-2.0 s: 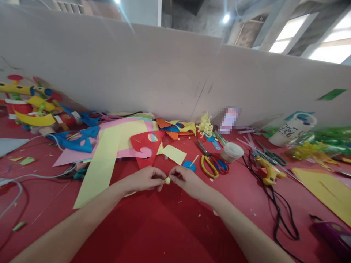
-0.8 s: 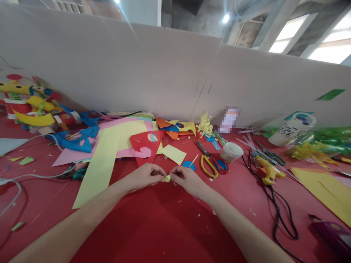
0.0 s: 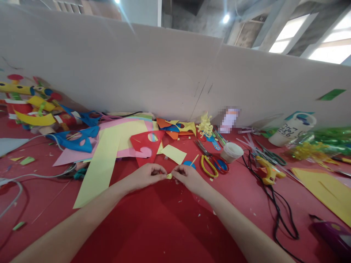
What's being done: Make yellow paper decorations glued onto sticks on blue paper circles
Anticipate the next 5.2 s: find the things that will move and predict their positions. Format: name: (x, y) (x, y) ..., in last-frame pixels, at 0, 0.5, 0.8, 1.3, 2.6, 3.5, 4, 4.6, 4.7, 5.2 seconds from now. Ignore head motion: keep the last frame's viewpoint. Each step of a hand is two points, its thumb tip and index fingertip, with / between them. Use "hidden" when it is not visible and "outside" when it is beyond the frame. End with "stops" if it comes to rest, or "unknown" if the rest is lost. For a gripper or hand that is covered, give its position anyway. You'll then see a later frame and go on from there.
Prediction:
thin yellow paper strip: (169, 177) (168, 178) (169, 176) (132, 200) (134, 195) (167, 177) (168, 178) (168, 176) (168, 176) (169, 172)
left hand: (168, 176)/(167, 178) (168, 179)/(168, 182) (170, 177)/(168, 180) (171, 175)/(170, 177) (171, 178)/(171, 185) (169, 180)/(170, 184) (171, 178)/(171, 185) (170, 180)/(170, 184) stops

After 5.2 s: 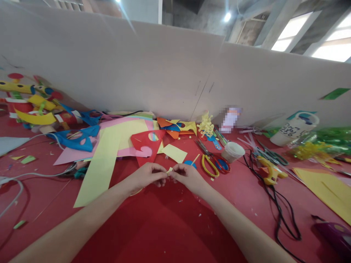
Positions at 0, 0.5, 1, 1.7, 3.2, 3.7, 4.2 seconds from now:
thin yellow paper strip: (169, 171) (169, 173) (169, 175) (169, 169) (168, 169) (169, 169) (150, 188)

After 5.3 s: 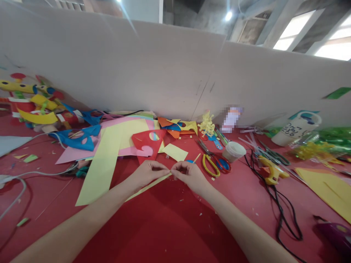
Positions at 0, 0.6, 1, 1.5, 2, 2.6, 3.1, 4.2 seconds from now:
thin yellow paper strip: (151, 186) (150, 209) (173, 201) (186, 191) (187, 178) (180, 188) (184, 171) (168, 172)
right hand: (171, 171)/(172, 172) (173, 173)/(169, 170) (173, 170)/(174, 169) (173, 169)/(176, 167) (173, 166)/(173, 169) stops

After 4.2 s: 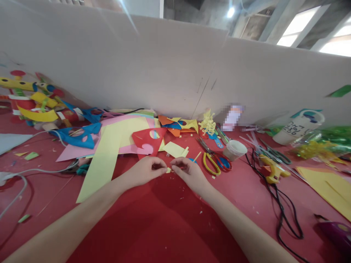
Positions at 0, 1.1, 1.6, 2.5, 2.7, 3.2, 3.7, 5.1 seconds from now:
thin yellow paper strip: (168, 170) (170, 168) (170, 166) (177, 156) (167, 175) (166, 177) (162, 189) (183, 176)

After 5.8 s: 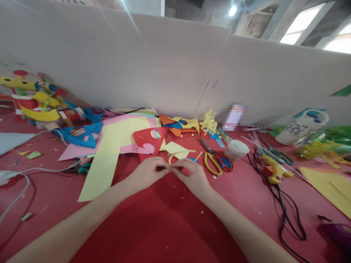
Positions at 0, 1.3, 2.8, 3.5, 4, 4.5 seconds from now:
thin yellow paper strip: (175, 153) (167, 174) (185, 178) (192, 176) (182, 159) (171, 160)
right hand: (173, 169)/(170, 169) (172, 171)/(172, 168) (175, 165)/(175, 165) (174, 165)/(176, 166) (176, 166)/(173, 166) (172, 171)/(171, 172)

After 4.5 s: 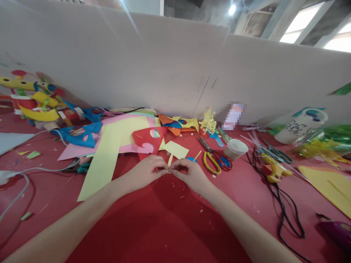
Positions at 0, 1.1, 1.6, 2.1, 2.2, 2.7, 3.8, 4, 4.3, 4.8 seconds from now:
thin yellow paper strip: (171, 159) (166, 171) (155, 192) (159, 193) (158, 193) (160, 193) (173, 150) (174, 149) (176, 149) (173, 159)
left hand: (169, 170)/(168, 175) (168, 164)/(167, 171) (170, 165)/(170, 168) (170, 165)/(170, 168) (169, 165)/(170, 168) (170, 164)/(171, 168) (171, 168)/(169, 171) stops
right hand: (171, 170)/(170, 171) (169, 173)/(169, 169) (172, 171)/(170, 171) (172, 171)/(171, 172) (172, 171)/(171, 171) (173, 171)/(172, 170) (172, 166)/(174, 169) (174, 164)/(176, 168) (175, 165)/(175, 166) (174, 167)/(170, 168)

